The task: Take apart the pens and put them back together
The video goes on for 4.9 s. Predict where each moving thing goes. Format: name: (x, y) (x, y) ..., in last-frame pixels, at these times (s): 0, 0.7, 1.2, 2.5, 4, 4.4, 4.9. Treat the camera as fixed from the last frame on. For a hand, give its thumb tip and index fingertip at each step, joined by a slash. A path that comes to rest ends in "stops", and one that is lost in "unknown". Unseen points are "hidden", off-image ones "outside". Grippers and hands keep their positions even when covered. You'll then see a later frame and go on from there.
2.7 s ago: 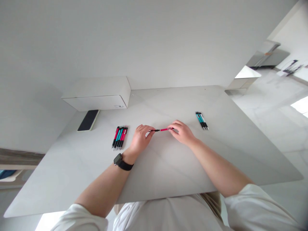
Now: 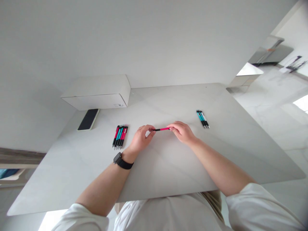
red click pen with black grip: (162, 130) (162, 129) (163, 130) (182, 123) (186, 122) (195, 118) (216, 114)
left hand: (155, 131)/(155, 130) (154, 131)/(156, 135) (156, 132)/(156, 134) (157, 134)/(158, 131) (157, 133)/(159, 133) stops
right hand: (171, 128)/(167, 128) (172, 128)/(167, 128) (172, 128)/(168, 128) (185, 114)/(184, 110) (186, 114)/(187, 109) (194, 109)/(196, 105) (213, 108)/(215, 108)

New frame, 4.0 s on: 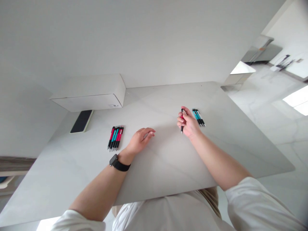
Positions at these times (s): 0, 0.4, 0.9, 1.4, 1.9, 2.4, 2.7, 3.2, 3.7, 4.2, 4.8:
red click pen with black grip: (182, 121) (192, 116) (213, 112) (205, 117) (206, 116) (205, 117) (204, 117) (202, 117) (199, 116) (194, 116) (194, 116)
left hand: (153, 133)/(156, 133) (153, 133)/(156, 134) (154, 134)/(156, 135) (155, 136)/(157, 135) (155, 136)/(157, 136) (156, 136)/(158, 137) (156, 137)/(158, 137) (156, 137)/(158, 137) (156, 137)/(158, 137) (155, 136)/(157, 135) (122, 127)/(119, 128)
right hand: (182, 113)/(183, 108) (190, 108)/(191, 104) (208, 106)/(210, 106) (206, 112)/(205, 110) (202, 117)/(201, 113) (200, 117)/(199, 114) (199, 117)/(198, 114) (197, 116)/(197, 114) (198, 114)/(197, 113) (181, 119)/(178, 117) (171, 132)/(168, 130)

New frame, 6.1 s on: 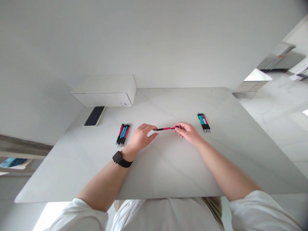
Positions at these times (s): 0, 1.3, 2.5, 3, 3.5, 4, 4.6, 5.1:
red pen barrel: (170, 128) (171, 131) (171, 132) (171, 132) (169, 133) stops
left hand: (157, 134)/(158, 130) (158, 133)/(158, 133) (159, 134)/(158, 135) (160, 137)/(161, 131) (160, 137)/(161, 133) stops
right hand: (176, 129)/(173, 127) (174, 132)/(172, 133) (173, 133)/(171, 133) (173, 133)/(171, 133) (172, 134)/(170, 134) stops

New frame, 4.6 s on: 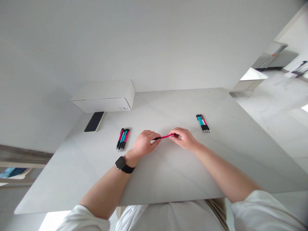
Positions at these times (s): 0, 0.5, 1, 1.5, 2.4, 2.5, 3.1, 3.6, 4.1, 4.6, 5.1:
red pen barrel: (168, 136) (168, 137) (169, 136) (173, 130) (187, 121) (187, 120) (184, 120) (183, 127) (184, 128) (186, 125) (194, 122)
right hand: (171, 138)/(169, 137) (170, 136)/(170, 139) (172, 137)/(169, 136) (176, 131)/(174, 129) (188, 123)/(188, 121) (188, 121)/(189, 119) (187, 121)/(187, 119) (187, 122)/(189, 122) (187, 122)/(189, 123) (190, 120)/(190, 121) (194, 116)/(195, 117)

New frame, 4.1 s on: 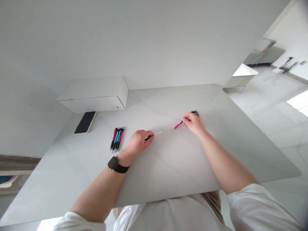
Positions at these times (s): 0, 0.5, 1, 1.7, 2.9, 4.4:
red pen barrel: (179, 124) (181, 122) (189, 118) (186, 127) (177, 124) (177, 124)
right hand: (182, 119)/(183, 120) (184, 117)/(185, 118) (188, 112)/(190, 114) (181, 119)/(183, 121) (178, 126)/(176, 124) (178, 126)/(176, 125)

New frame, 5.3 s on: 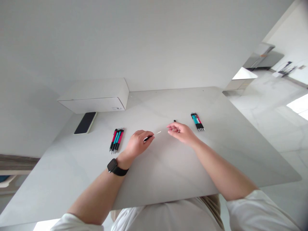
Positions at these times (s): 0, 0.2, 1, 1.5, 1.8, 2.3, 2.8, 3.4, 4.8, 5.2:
black pen grip section: (148, 138) (150, 139) (148, 136) (147, 136) (147, 136) (146, 136) (147, 136) (146, 137) (152, 134) (148, 130)
white ink refill: (157, 133) (159, 136) (164, 130) (172, 122) (176, 117) (166, 128) (167, 129) (167, 128) (165, 123) (165, 123)
left hand: (153, 138)/(153, 137) (155, 140)/(155, 138) (153, 136)/(152, 136) (152, 136)/(152, 135) (151, 135)/(152, 135) (151, 136)/(151, 136) (151, 137)/(151, 136) (151, 137)/(150, 133) (151, 137)/(152, 134) (147, 133)/(148, 131)
right hand: (169, 132)/(167, 128) (160, 140)/(158, 137) (167, 129)/(166, 130) (178, 121)/(177, 122) (179, 114)/(179, 116) (165, 124)/(167, 123) (167, 124)/(168, 123) (166, 122)/(169, 123) (158, 136)/(158, 137) (162, 129)/(161, 128)

